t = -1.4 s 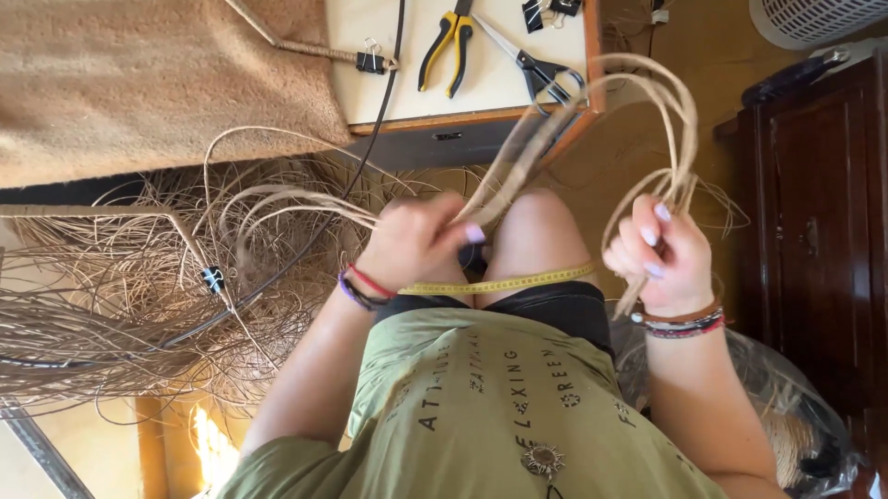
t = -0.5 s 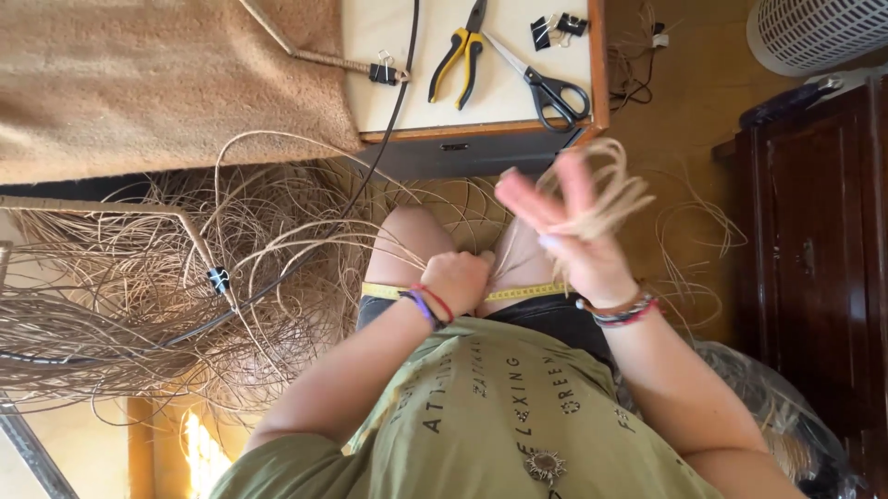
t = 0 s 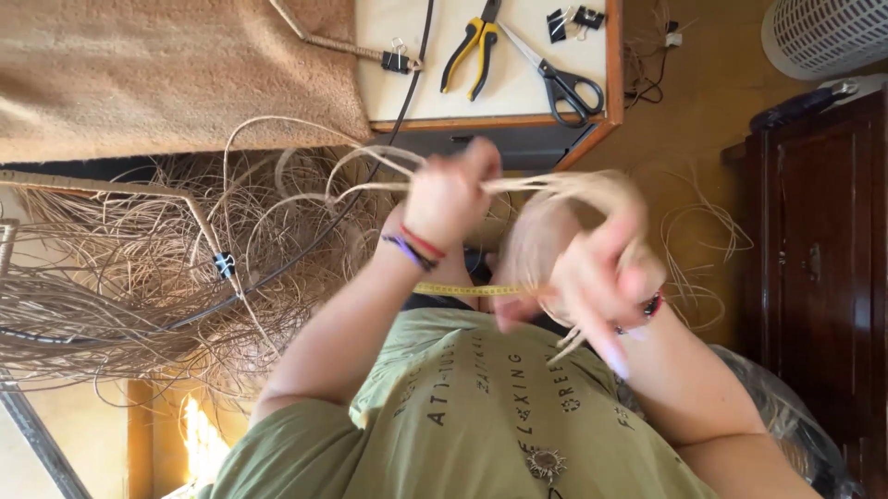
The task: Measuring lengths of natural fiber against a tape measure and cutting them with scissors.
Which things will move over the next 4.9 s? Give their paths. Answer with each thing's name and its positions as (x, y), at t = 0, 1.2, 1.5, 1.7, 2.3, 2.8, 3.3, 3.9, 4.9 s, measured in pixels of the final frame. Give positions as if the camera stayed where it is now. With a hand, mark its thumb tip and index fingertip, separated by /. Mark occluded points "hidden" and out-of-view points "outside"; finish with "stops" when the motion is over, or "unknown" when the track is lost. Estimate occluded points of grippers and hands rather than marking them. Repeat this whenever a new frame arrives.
bundle of tan fiber cords: (583, 191) (641, 210) (624, 184) (635, 229) (608, 263) (651, 220) (697, 196) (623, 226) (645, 230)
left hand: (491, 182)/(488, 177) (519, 235)/(543, 223) (517, 205)/(519, 199) (520, 214)/(528, 205) (533, 180)/(531, 176) (537, 222)/(560, 215) (535, 284)/(541, 273) (521, 191)/(521, 184) (526, 259)/(530, 254)
right hand: (619, 275)/(620, 268) (566, 225)/(578, 232) (683, 263)/(659, 275) (574, 231)/(580, 254) (600, 299)/(567, 267) (590, 246)/(613, 248) (618, 209)/(712, 169) (646, 303)/(595, 257) (567, 260)/(580, 261)

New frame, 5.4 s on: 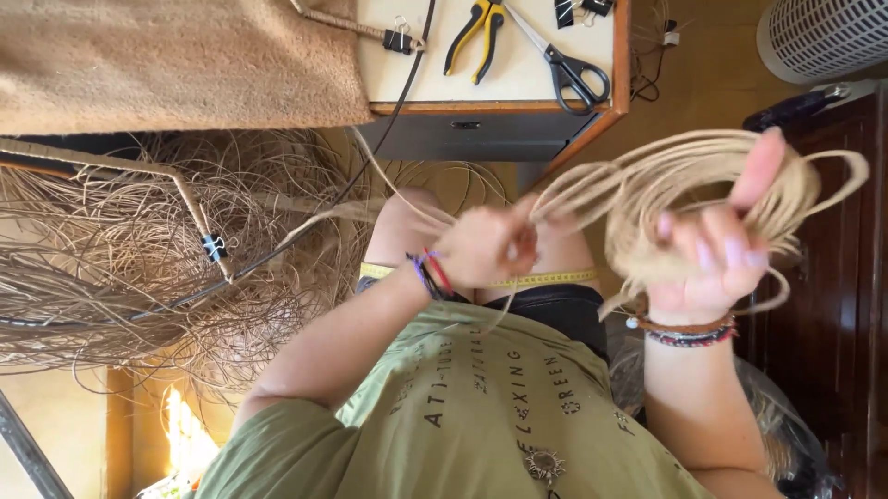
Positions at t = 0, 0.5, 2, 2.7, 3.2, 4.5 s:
bundle of tan fiber cords: (687, 180) (611, 242) (594, 248) (605, 228) (606, 281) (595, 173)
left hand: (530, 255)/(540, 233) (572, 281)/(564, 243) (545, 233)/(520, 217) (561, 278)/(567, 263) (590, 335)/(650, 177) (604, 170)/(577, 140)
right hand: (729, 237)/(750, 189) (561, 315)/(546, 265) (565, 291)/(564, 259) (559, 266)/(565, 243) (628, 330)/(579, 266) (721, 277)/(716, 247)

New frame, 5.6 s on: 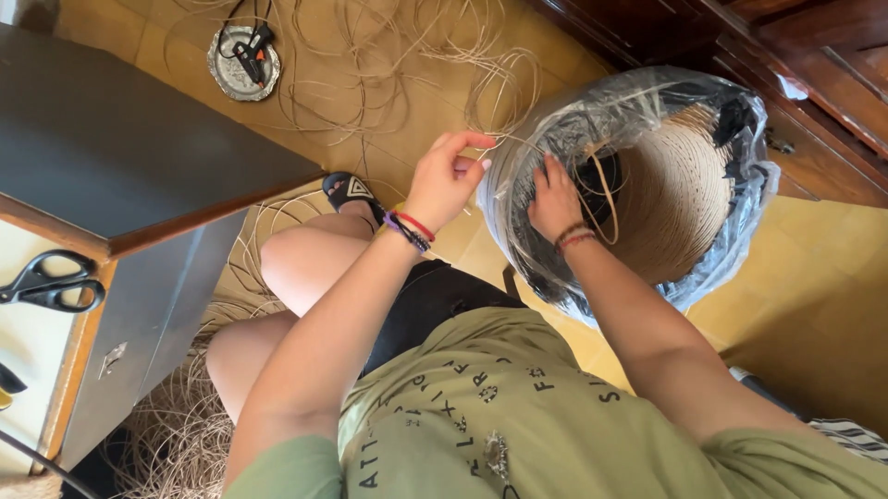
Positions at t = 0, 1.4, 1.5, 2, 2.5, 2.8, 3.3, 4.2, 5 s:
yellow tape measure: (352, 379) (352, 379) (352, 379) (352, 379) (352, 379) (352, 379) (336, 298) (325, 333) (349, 333)
long tan fiber strand: (520, 141) (465, 246) (450, 282) (389, 357) (347, 391) (320, 372) (206, 371) (189, 493) (210, 496)
left hand: (482, 165)/(490, 144) (444, 258)/(439, 262) (429, 290)/(425, 294) (366, 377)/(366, 373) (346, 385)/(341, 387) (316, 376)/(311, 375) (287, 336)/(266, 326) (261, 383)/(271, 370) (288, 388)/(285, 381)
right hand: (533, 197)/(535, 165) (498, 265)/(490, 237) (479, 291)/(468, 270) (432, 330)/(423, 324) (375, 366)/(368, 366) (375, 327)/(371, 326) (330, 283)/(323, 289) (375, 277)/(372, 288) (381, 309)/(398, 314)

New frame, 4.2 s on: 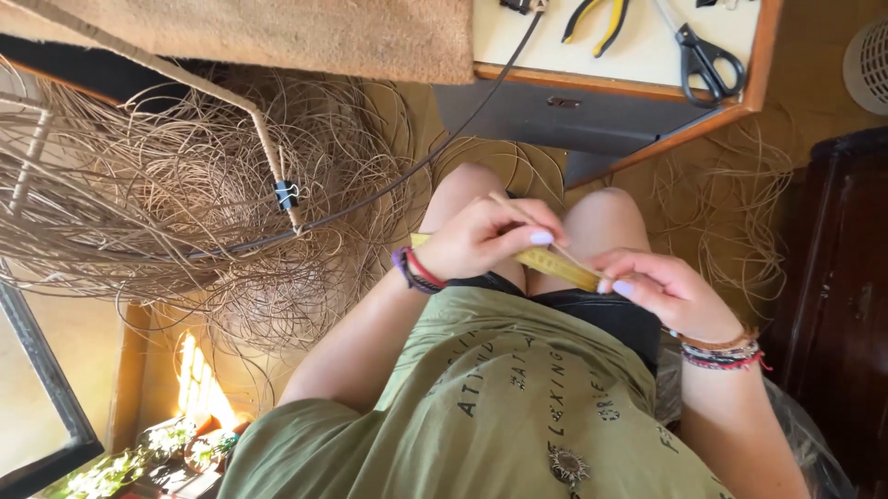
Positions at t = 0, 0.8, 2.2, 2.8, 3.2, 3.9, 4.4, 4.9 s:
yellow tape measure: (555, 265) (584, 289) (595, 247) (575, 239) (569, 233) (481, 202) (527, 255) (536, 236)
long tan fiber strand: (555, 247) (589, 275) (555, 239) (607, 222) (577, 224) (482, 196) (541, 243) (537, 231)
left hand: (546, 240)/(560, 244) (551, 266)/(563, 261) (565, 267)/(565, 254) (545, 234)/(548, 210) (555, 216)/(557, 195) (365, 118)/(362, 112) (537, 232)/(530, 215) (423, 163)/(419, 152)
right hand: (620, 284)/(604, 286) (630, 309)/(624, 324) (602, 284)/(590, 303) (616, 267)/(604, 293) (592, 265)/(580, 283) (604, 274)/(588, 281) (555, 246)/(547, 257) (661, 285)/(641, 281)

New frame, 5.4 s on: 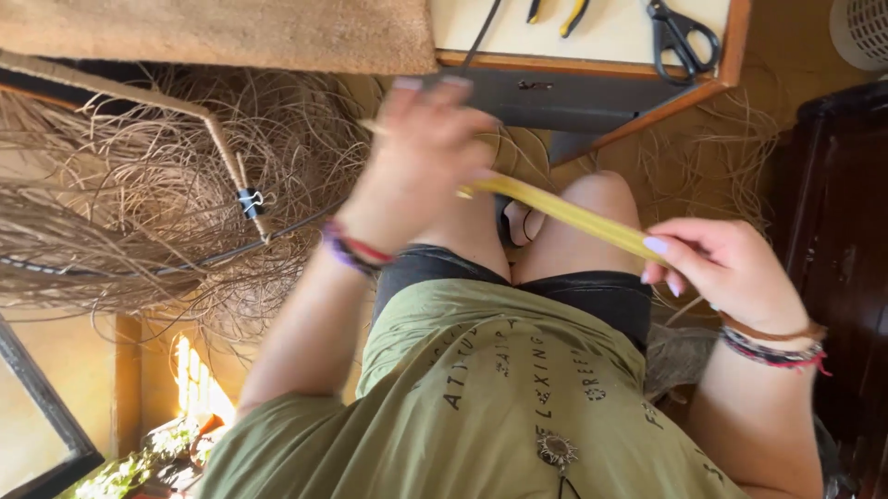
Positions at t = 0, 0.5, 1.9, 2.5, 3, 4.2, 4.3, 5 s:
yellow tape measure: (562, 211) (473, 195) (576, 221) (546, 213) stops
long tan fiber strand: (562, 207) (466, 188) (578, 234) (625, 252) (593, 226) (570, 172) (567, 163) (570, 184)
left hand: (485, 166)/(485, 161) (580, 242)/(583, 230) (546, 226)/(564, 190) (630, 257)/(630, 252) (597, 210)/(599, 190) (477, 161)/(493, 143) (434, 130)/(438, 121) (462, 163)/(467, 145)
right hand: (656, 250)/(636, 248) (622, 255)/(604, 256) (664, 262)/(650, 252) (634, 253)/(617, 247) (606, 226)/(598, 269) (689, 240)/(675, 225) (703, 243)/(690, 233) (683, 248)/(672, 237)

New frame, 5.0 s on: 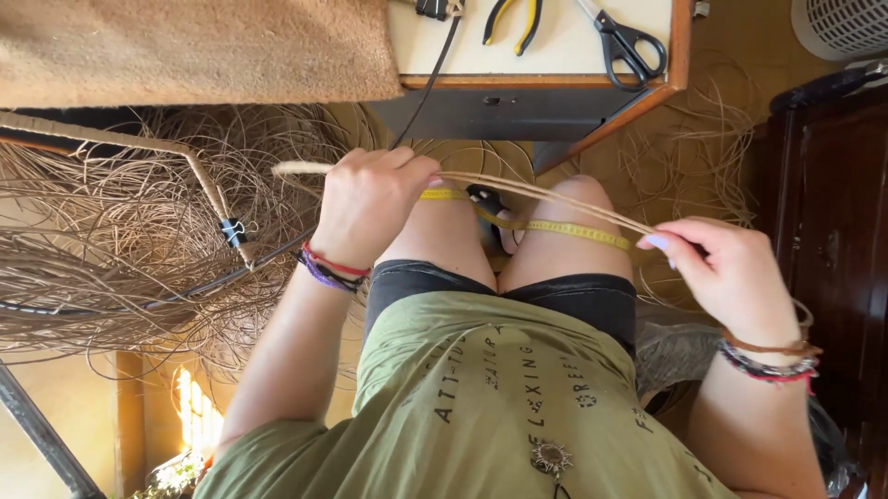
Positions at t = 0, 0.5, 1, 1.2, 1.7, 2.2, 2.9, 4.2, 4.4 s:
long tan fiber strand: (541, 194) (574, 207) (579, 207) (544, 160) (490, 196) (449, 223) (438, 210) (562, 166) (525, 209)
left hand: (434, 182)/(437, 165) (560, 218)/(550, 217) (592, 216)/(603, 241) (542, 164)/(570, 188) (246, 89)/(278, 91) (569, 253)/(587, 202) (566, 240)/(580, 200) (559, 189)/(579, 221) (453, 105)/(476, 128)
right hand: (657, 247)/(646, 237) (636, 224)/(628, 211) (599, 185)/(582, 175) (574, 226)/(560, 175) (646, 260)/(640, 284) (600, 258)/(596, 261) (607, 250)/(601, 250) (568, 212)/(554, 159) (552, 239)/(535, 251)

